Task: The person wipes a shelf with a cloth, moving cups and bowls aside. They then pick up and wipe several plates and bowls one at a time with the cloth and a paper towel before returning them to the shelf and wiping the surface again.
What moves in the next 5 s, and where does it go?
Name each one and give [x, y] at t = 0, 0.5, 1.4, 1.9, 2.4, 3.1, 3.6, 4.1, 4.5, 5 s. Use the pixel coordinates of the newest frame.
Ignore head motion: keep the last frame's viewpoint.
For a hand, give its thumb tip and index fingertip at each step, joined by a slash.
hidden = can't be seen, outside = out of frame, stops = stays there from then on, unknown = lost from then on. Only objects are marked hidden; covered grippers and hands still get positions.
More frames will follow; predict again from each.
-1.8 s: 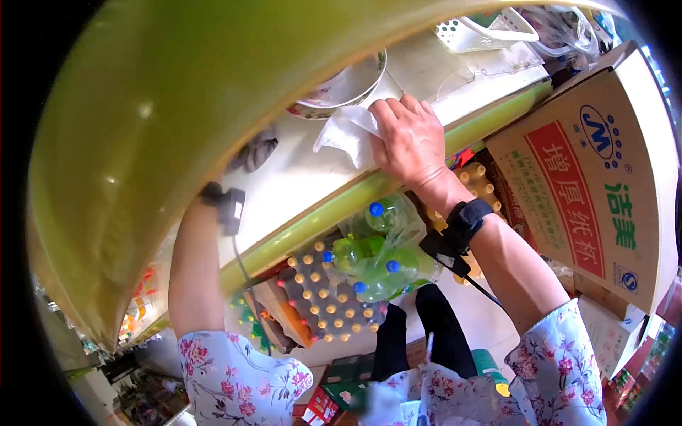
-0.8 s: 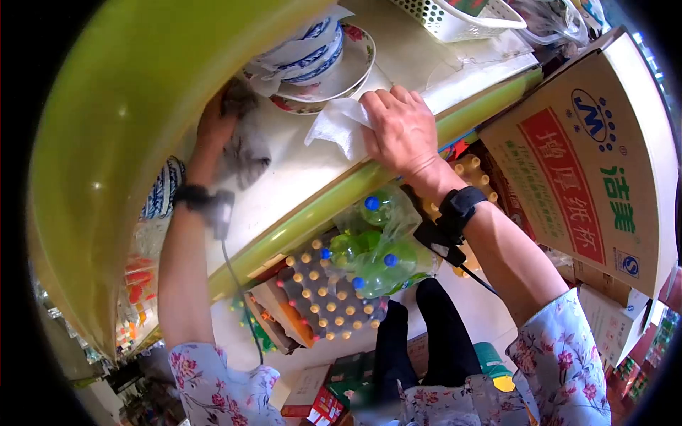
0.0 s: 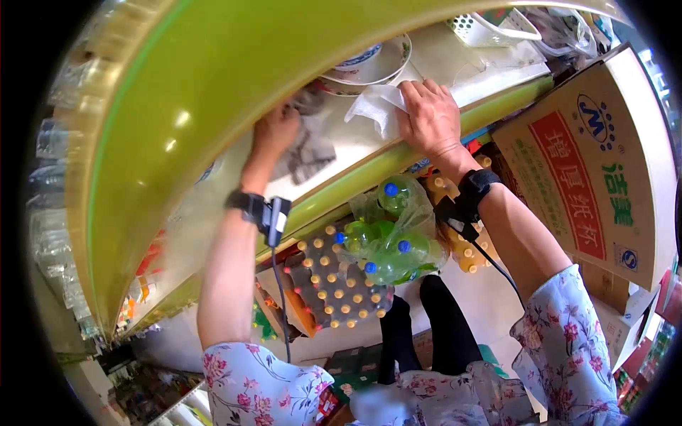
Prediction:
gray cleaning cloth: [305, 141] [288, 173] [291, 132] [292, 97] [365, 130] [368, 318] [309, 382] [347, 375] [375, 377] [393, 372]
small translucent white plastic bag: [375, 108] [374, 108] [376, 108] [381, 109] [388, 102] [540, 232] [635, 267] outside hidden hidden
stack of blue-and-white bowls with paper liners: [357, 59] [357, 59] [357, 59] [357, 59] [357, 59] hidden hidden hidden hidden [332, 40]
left hand: [286, 110]/[294, 93] [249, 162]/[244, 127] [262, 123]/[243, 101] [291, 113]/[284, 83] [342, 145]/[349, 116] [327, 297]/[350, 278] [289, 384]/[298, 364] [316, 393]/[322, 370] [348, 393]/[351, 374] [379, 385]/[376, 367]
right hand: [401, 108]/[404, 96] [401, 108]/[404, 95] [403, 111]/[404, 98] [405, 109]/[406, 101] [401, 110]/[405, 95] [563, 219]/[549, 205] [653, 259]/[639, 247] unknown

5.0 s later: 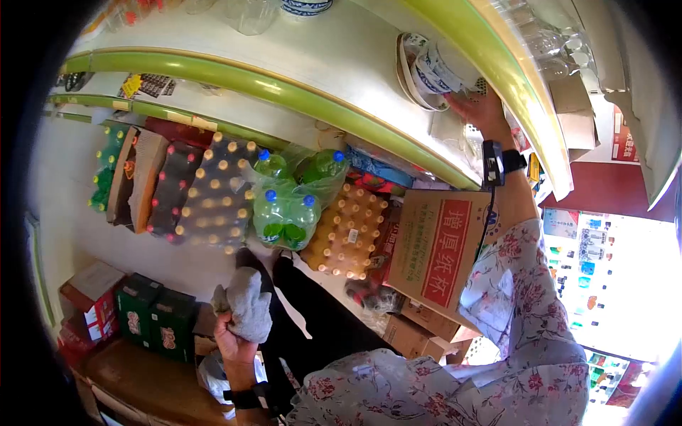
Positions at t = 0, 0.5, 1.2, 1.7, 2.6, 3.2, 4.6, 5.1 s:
gray cleaning cloth: [246, 304] [235, 279] [239, 277] [238, 277] [232, 282] [240, 285] [346, 295] [517, 330]
stack of blue-and-white bowls with paper liners: [439, 70] [441, 72] [452, 79] [388, 53] [322, 26] stops
oval white plate with pink roses: [421, 72] [421, 72] [421, 72] [421, 72] [421, 72] [418, 87] [484, 261] [488, 280]
left hand: [227, 311]/[227, 291] [216, 287]/[219, 268] [223, 284]/[226, 265] [218, 283]/[225, 266] [210, 289]/[216, 271] [221, 290]/[222, 271] [304, 320]/[308, 264] [493, 364]/[521, 337]
right hand: [476, 82]/[466, 75] [463, 65]/[438, 75] [468, 79]/[444, 77] [401, 61]/[384, 52] [388, 58]/[372, 49] [446, 87]/[455, 84] [515, 295]/[518, 271] [516, 333]/[514, 302]

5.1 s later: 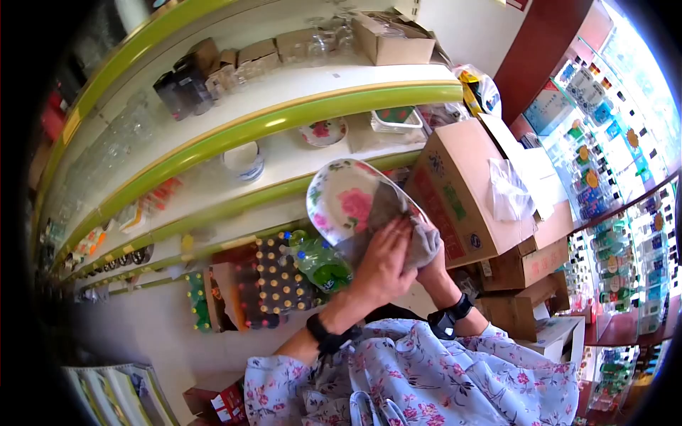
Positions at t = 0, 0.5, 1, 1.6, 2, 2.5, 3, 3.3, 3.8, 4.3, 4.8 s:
gray cleaning cloth: [396, 222] [307, 176] [349, 259] [289, 212] [251, 184] [251, 207] [271, 234] [319, 254] [336, 251] [338, 252] [342, 250]
oval white plate with pink roses: [360, 207] [350, 209] [318, 194] [288, 181] [298, 197] [302, 216] [312, 194] [346, 194] [349, 194] [336, 201] [341, 197]
left hand: [412, 260]/[410, 224] [321, 190]/[315, 178] [342, 266]/[338, 259] [306, 235]/[301, 224] [255, 203]/[265, 192] [252, 237]/[260, 219] [281, 255]/[282, 241] [306, 269]/[322, 242] [333, 270]/[346, 221] [337, 275]/[353, 225] [344, 270]/[360, 225]
right hand: [415, 225]/[407, 205] [400, 212]/[385, 197] [375, 201]/[363, 186] [345, 185]/[334, 165] [346, 196]/[334, 176] [344, 200]/[330, 187] [349, 209]/[338, 186] [375, 205]/[357, 192] [374, 206]/[358, 199] [369, 203]/[350, 197] [371, 196]/[353, 188]

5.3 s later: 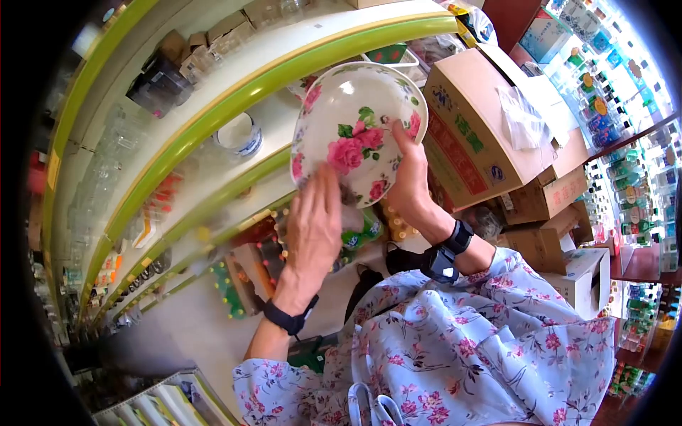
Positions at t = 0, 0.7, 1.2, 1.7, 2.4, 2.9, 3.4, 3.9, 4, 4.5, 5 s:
gray cleaning cloth: [336, 197] [287, 195] [372, 238] [362, 235] [282, 221] [292, 232] [284, 197] [297, 203] [279, 199] [330, 235] [264, 208]
oval white plate with pink roses: [358, 134] [359, 159] [361, 156] [351, 167] [326, 195] [340, 166] [323, 193] [325, 190] [325, 198] [317, 206] [337, 209]
left hand: [326, 211]/[331, 170] [310, 195]/[295, 185] [359, 240]/[355, 213] [357, 247]/[358, 224] [301, 216]/[301, 211] [257, 212]/[265, 210] [326, 213]/[322, 208] [324, 226]/[322, 216] [288, 216]/[286, 203] [355, 233]/[353, 230] [271, 212]/[261, 206]
right hand: [397, 121]/[373, 120] [390, 142]/[373, 141] [405, 134]/[376, 139] [383, 143]/[364, 146] [356, 150]/[329, 165] [386, 170]/[372, 156] [365, 182]/[351, 172] [367, 175]/[352, 168] [362, 180]/[347, 175] [355, 183]/[342, 181] [370, 177]/[358, 178]

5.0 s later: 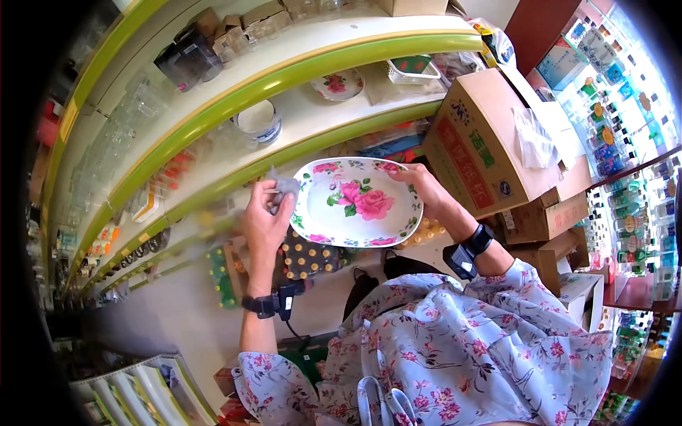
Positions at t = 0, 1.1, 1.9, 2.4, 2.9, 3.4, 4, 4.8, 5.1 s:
gray cleaning cloth: [283, 192] [336, 197] hidden hidden hidden hidden hidden hidden hidden
oval white plate with pink roses: [356, 202] [363, 151] [297, 201] [304, 225] [304, 224] [294, 225] [271, 243] [266, 256] [292, 187]
left hand: [291, 197]/[280, 190] [341, 208]/[344, 203] [307, 226]/[302, 209] [301, 253]/[278, 230] [298, 269]/[288, 237] [305, 273]/[295, 234] [188, 296]/[197, 244] [188, 290]/[209, 220] [257, 293]/[237, 249]
right hand: [392, 175]/[379, 175] [403, 134]/[393, 134] [331, 237]/[320, 212] [337, 267]/[322, 276] [329, 284]/[314, 309] [327, 267]/[304, 263] [367, 207]/[344, 114] [356, 233]/[323, 211] [420, 106]/[375, 104]

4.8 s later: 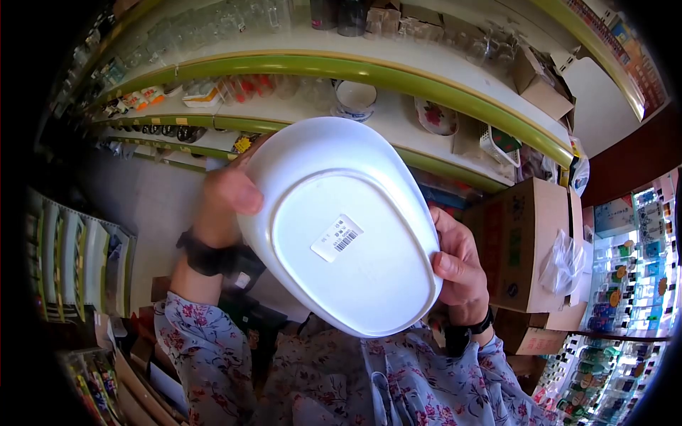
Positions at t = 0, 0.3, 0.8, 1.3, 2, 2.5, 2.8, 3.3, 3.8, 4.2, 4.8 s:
oval white plate with pink roses: [341, 228] [391, 184] [432, 186] [421, 188] [418, 203] [417, 202] [417, 200] [419, 198] [423, 199] [391, 196] [431, 202]
left hand: [229, 203]/[300, 156] [291, 249]/[292, 198] [361, 312]/[367, 268] [367, 306]/[375, 266] [364, 318]/[375, 278] [368, 316]/[379, 278] [366, 314]/[378, 275] [366, 312]/[379, 274] [366, 315]/[380, 275] [368, 315]/[380, 273] [382, 312]/[386, 260]
right hand: [439, 260]/[409, 223] [521, 193]/[492, 168] [556, 139]/[532, 121] [527, 120]/[504, 107] [530, 133]/[502, 117] [525, 132]/[496, 119] [519, 133]/[493, 117] [518, 132]/[492, 118] [536, 147]/[508, 129] unknown

